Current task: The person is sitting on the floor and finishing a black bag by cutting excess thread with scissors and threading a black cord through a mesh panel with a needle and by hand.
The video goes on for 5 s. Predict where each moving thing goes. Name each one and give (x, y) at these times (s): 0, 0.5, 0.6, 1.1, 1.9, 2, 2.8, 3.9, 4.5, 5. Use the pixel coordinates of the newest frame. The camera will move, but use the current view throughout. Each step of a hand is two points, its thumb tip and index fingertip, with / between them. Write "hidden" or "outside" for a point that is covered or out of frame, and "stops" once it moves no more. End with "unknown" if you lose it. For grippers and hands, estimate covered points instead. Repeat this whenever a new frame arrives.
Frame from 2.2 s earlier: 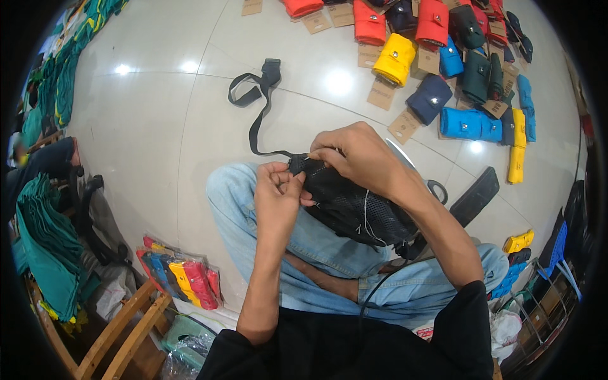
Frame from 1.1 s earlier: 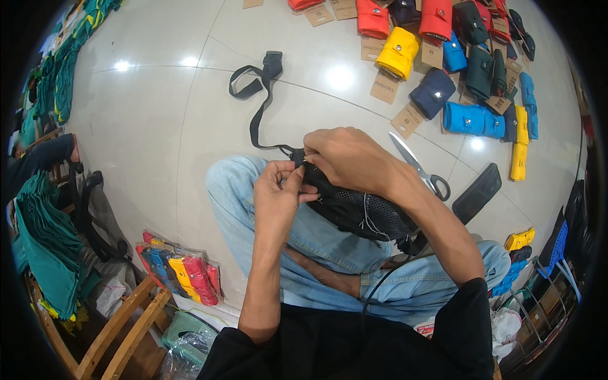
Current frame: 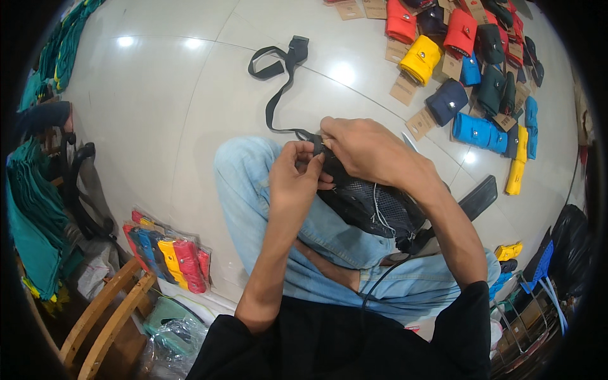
needle with white thread: (375, 202) (377, 195) (378, 195) (378, 195) (377, 196) (378, 196) (371, 197) (372, 183) (374, 180) (385, 203)
left hand: (321, 155)/(316, 149) (324, 156)/(318, 148) (324, 156)/(319, 148) (325, 156)/(319, 147) (321, 152)/(329, 157) (321, 153)/(329, 157) (308, 154)/(308, 153) (358, 141)/(336, 141) (353, 136)/(337, 141) (357, 134)/(337, 144)
right hand: (335, 144)/(337, 138) (335, 140)/(343, 139) (335, 141)/(343, 139) (331, 141)/(340, 139) (333, 146)/(336, 144) (333, 146)/(337, 144) (321, 151)/(321, 150) (361, 119)/(361, 121) (363, 111)/(360, 120) (363, 118)/(367, 122)

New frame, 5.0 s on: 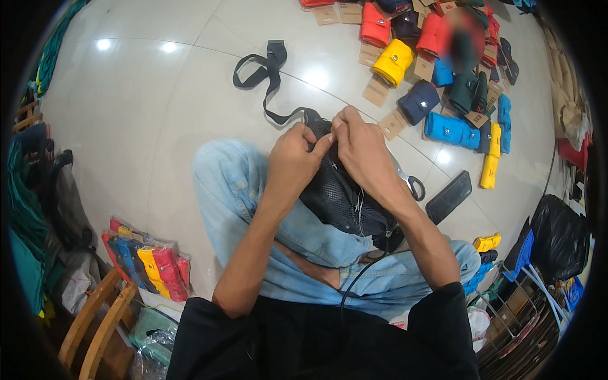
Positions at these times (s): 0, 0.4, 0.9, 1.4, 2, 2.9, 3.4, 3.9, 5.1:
left hand: (331, 135)/(312, 145) (311, 138)/(308, 147) (291, 135)/(300, 138) (287, 135)/(298, 137) (287, 133)/(299, 137) (288, 133)/(300, 135) (288, 134)/(300, 137) (289, 133)/(302, 131) (302, 127)/(308, 136)
right hand: (337, 120)/(341, 123) (333, 129)/(329, 134) (322, 135)/(325, 133) (322, 136)/(320, 134) (320, 134)/(319, 130) (319, 133)/(320, 130) (318, 132)/(320, 130) (315, 134)/(317, 133) (320, 134)/(323, 134)

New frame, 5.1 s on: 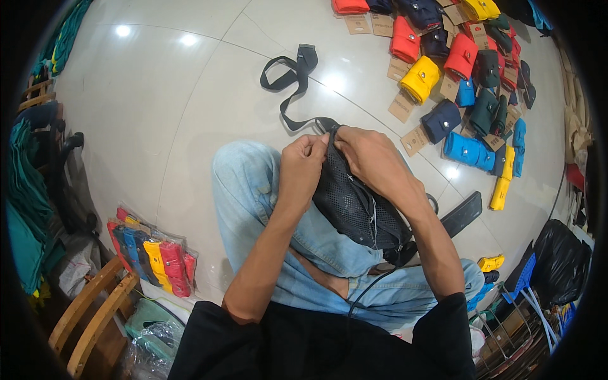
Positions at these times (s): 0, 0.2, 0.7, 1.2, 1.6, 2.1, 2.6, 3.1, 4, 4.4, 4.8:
needle with white thread: (373, 215) (373, 214) (370, 208) (373, 183) (348, 105) (333, 123) (336, 126) (334, 130) (339, 127) (341, 126) (336, 131)
left hand: (326, 135)/(331, 145) (323, 136)/(327, 144) (313, 132)/(318, 140) (322, 125)/(327, 130) (340, 119)/(340, 128) (332, 114)/(335, 116) (334, 117)/(334, 125) (331, 123)/(331, 127) (325, 123)/(330, 131) (339, 129)/(338, 138) (336, 129)/(331, 137)
right hand: (344, 145)/(347, 145) (343, 144)/(346, 142) (364, 162)/(372, 148) (365, 127)/(362, 139) (361, 50)/(357, 54) (343, 129)/(345, 127) (350, 127)/(351, 128) (335, 164)/(331, 156) (344, 129)/(348, 126) (346, 122)/(348, 120) (343, 144)/(343, 138)

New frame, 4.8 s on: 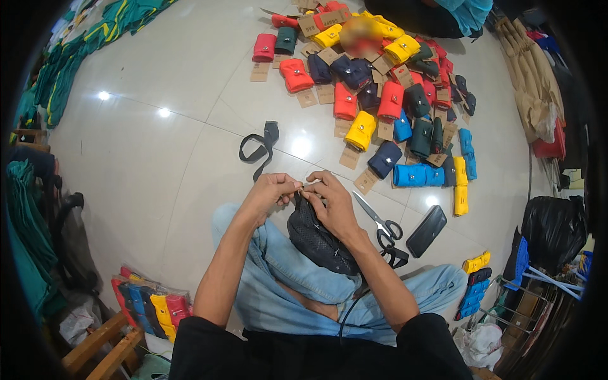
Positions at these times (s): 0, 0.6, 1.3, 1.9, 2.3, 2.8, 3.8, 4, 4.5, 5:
needle with white thread: (301, 187) (309, 190) (306, 191) (306, 186) (305, 181) (304, 180) (308, 183) (304, 185) (308, 189) (313, 185)
left hand: (301, 185)/(298, 193) (306, 188)/(305, 185) (297, 185)/(299, 191) (288, 172)/(292, 178) (308, 183)/(312, 186) (303, 177)/(304, 180) (308, 186)/(305, 185) (306, 190)/(304, 193) (308, 195)/(305, 196) (308, 186)/(307, 182)
right hand: (307, 196)/(307, 191) (315, 191)/(313, 192) (319, 191)/(323, 192) (327, 177)/(324, 186) (314, 178)/(318, 177) (309, 185)/(306, 179) (318, 191)/(315, 183) (319, 197)/(314, 190) (321, 197)/(316, 190) (320, 195)/(318, 187)

